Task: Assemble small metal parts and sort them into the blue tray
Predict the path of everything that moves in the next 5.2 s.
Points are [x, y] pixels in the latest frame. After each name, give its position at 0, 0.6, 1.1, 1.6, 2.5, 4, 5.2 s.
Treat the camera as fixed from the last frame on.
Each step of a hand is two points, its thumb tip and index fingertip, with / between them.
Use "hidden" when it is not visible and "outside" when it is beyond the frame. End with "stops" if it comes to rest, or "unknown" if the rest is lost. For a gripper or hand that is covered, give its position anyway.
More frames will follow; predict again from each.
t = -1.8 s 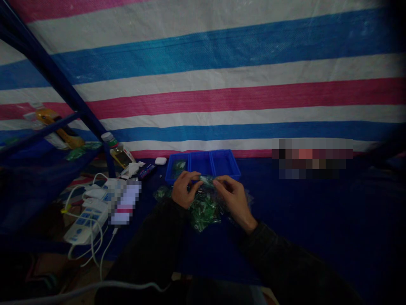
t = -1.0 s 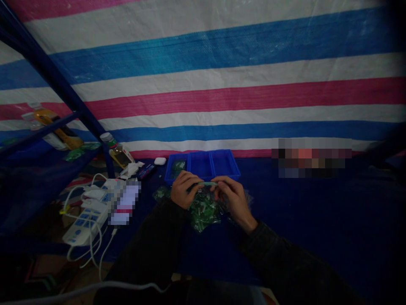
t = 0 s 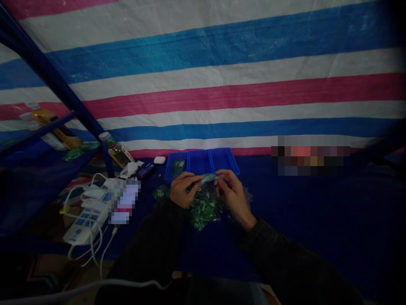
small clear bag with green part: [209, 179] [188, 164] [180, 163] stops
left hand: [202, 183]/[205, 179] [182, 164]/[180, 162] [170, 165]/[168, 162] [202, 227]/[202, 213] [204, 219]/[204, 215] [201, 180]/[201, 180] [203, 181]/[204, 179]
right hand: [218, 178]/[216, 175] [213, 180]/[211, 181] [210, 183]/[209, 187] [211, 182]/[210, 187] [211, 182]/[210, 186] [211, 183]/[209, 181] [215, 180]/[214, 180]

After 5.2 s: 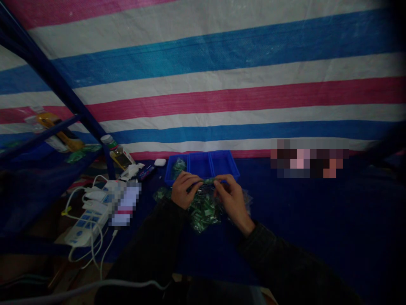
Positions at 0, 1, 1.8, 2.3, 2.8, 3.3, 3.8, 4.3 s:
small clear bag with green part: [208, 182] [207, 182] [207, 182] [206, 180] [206, 181] [181, 165] stops
left hand: [202, 183]/[203, 181] [201, 183]/[200, 183] [200, 182]/[201, 183] [197, 181]/[203, 181] [201, 182]/[201, 182] [176, 166]/[176, 162] [176, 168]/[179, 162] [176, 172]/[177, 169]

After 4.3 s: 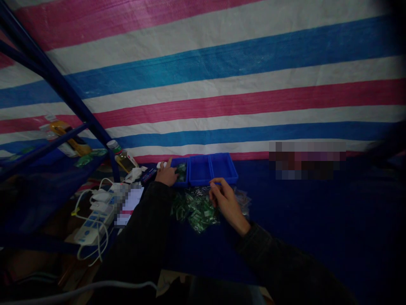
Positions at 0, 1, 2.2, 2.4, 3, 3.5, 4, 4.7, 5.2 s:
small clear bag with green part: hidden hidden [160, 196] [175, 185] [210, 183] [205, 185] [203, 187] [206, 187] [208, 180]
left hand: [178, 175]/[178, 172] [178, 168]/[181, 159] [157, 198]/[159, 194] [176, 190]/[177, 183] [203, 184]/[209, 177] [204, 186]/[206, 184] [200, 185]/[206, 184] [202, 186]/[205, 184] [200, 186]/[209, 182]
right hand: [211, 184]/[210, 185] [210, 185]/[209, 187] [211, 186]/[209, 190] [210, 187]/[208, 188] [215, 184]/[221, 178] [215, 186]/[211, 182] [211, 186]/[213, 183] [213, 188]/[211, 185] [215, 185]/[221, 179]

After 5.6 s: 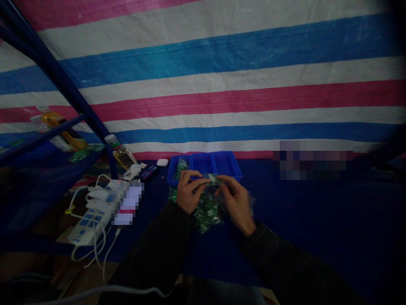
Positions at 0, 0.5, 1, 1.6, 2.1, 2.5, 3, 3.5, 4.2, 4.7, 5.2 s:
right hand: [221, 183]/[217, 179] [221, 183]/[223, 178] [219, 184]/[218, 183] [223, 184]/[217, 180] [218, 184]/[215, 184] [217, 185]/[219, 181] [219, 187]/[215, 180] [218, 184]/[217, 188] [221, 184]/[218, 181] [219, 185]/[216, 184] [219, 184]/[222, 179]

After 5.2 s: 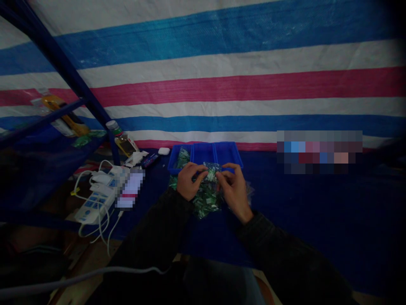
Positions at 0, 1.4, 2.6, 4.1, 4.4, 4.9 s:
small clear bag with green part: [211, 172] [184, 156] stops
left hand: [206, 172]/[207, 169] [181, 154]/[186, 153] [200, 172]/[207, 168] [212, 179]/[207, 177] [212, 176]/[206, 180] [208, 176]/[202, 172]
right hand: [218, 173]/[221, 168] [221, 171]/[216, 173] [214, 182]/[210, 178] [213, 176]/[215, 181] [213, 177]/[212, 177] [212, 177]/[211, 179]

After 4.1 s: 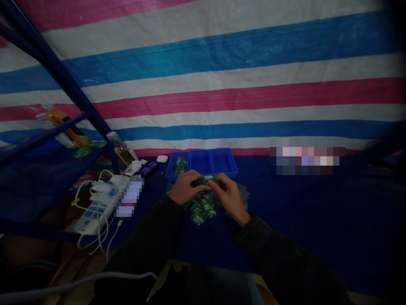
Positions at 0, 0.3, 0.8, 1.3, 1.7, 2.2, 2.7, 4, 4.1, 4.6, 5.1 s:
left hand: [209, 186]/[204, 183] [209, 183]/[203, 187] [205, 183]/[200, 178] [197, 179]/[202, 174] [201, 180]/[202, 179] stops
right hand: [210, 182]/[212, 187] [210, 184]/[208, 183] [209, 184]/[208, 185] [212, 180]/[215, 174] [216, 181]/[209, 184] [212, 181]/[215, 174] [213, 180]/[212, 179] [213, 180]/[215, 177] [214, 180]/[218, 173] [215, 180]/[212, 178] [215, 180]/[216, 174]

